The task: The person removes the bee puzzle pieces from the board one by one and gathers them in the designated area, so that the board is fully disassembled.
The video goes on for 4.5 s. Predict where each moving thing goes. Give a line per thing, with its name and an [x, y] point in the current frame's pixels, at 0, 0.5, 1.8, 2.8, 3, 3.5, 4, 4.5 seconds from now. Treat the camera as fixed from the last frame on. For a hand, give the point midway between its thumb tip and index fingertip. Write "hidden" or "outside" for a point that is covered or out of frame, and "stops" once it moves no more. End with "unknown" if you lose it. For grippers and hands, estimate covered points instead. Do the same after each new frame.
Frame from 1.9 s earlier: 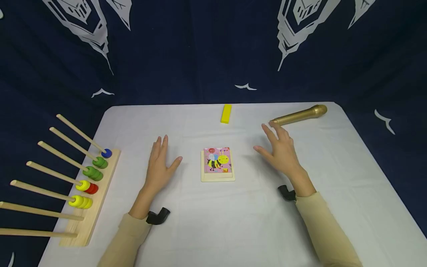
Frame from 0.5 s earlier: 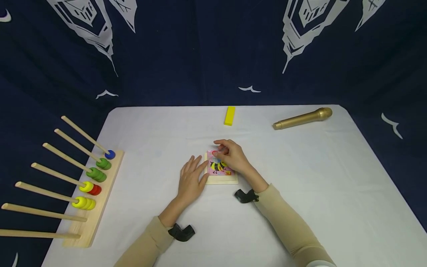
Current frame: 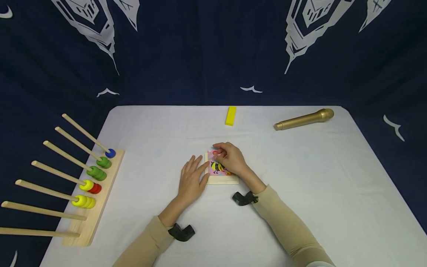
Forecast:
pink corner puzzle piece with red flower: [212, 154] [213, 154] [231, 143] [260, 143] stops
right hand: [219, 152] [218, 154] [238, 141] [267, 141] [268, 141] [268, 135] [245, 138] [231, 145]

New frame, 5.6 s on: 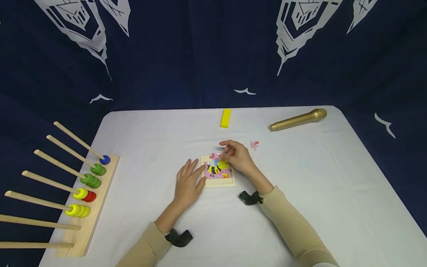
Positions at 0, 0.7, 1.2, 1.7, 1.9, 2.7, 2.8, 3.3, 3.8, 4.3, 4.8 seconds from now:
pink edge puzzle piece: [216, 156] [216, 156] [216, 156] [217, 156] [216, 157] [259, 140] [266, 140] [266, 144] stops
right hand: [224, 150] [222, 155] [222, 156] [223, 156] [224, 156] [267, 138] [274, 138] [275, 140] [274, 141] [268, 136] [240, 144]

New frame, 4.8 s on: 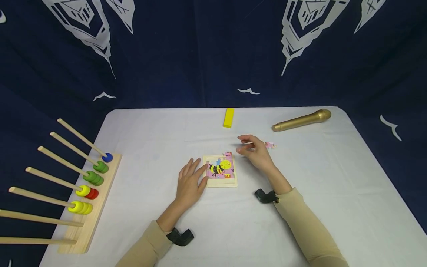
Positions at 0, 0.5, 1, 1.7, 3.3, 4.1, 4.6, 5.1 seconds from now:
pink corner puzzle piece with yellow tab: [228, 156] [228, 156] [228, 156] [228, 156] [283, 143] [279, 146] stops
right hand: [243, 144] [234, 151] [233, 153] [233, 156] [289, 140] [286, 139] [255, 140] [223, 153]

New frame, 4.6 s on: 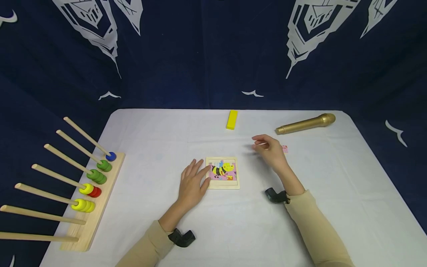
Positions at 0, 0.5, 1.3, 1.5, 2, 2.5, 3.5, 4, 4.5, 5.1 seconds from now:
puzzle piece with bee tail: [214, 168] [214, 168] [214, 168] [214, 168] [214, 167] [214, 167] [214, 168] [236, 152] [263, 150] [261, 157]
right hand: [258, 142] [226, 155] [220, 164] [220, 165] [220, 166] [220, 166] [221, 164] [244, 150] [272, 149] [271, 155]

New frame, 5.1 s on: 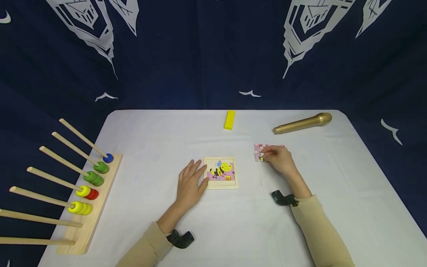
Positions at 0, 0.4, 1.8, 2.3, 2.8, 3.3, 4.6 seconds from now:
puzzle piece with blue wing and stripes: [221, 168] [221, 168] [221, 168] [221, 168] [221, 167] [220, 167] [255, 151]
right hand: [268, 155] [270, 154] [225, 164] [223, 168] [225, 169] [225, 169] [261, 150]

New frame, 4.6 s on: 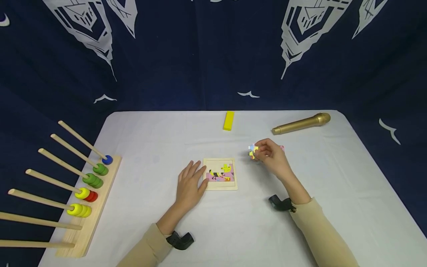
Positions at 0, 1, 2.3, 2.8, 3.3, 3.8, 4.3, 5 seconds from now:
puzzle piece with blue wing and stripes: [254, 151] [271, 157] stops
right hand: [260, 150] [278, 157] [238, 157] [231, 164] [231, 167] [231, 168] [231, 169] [233, 165]

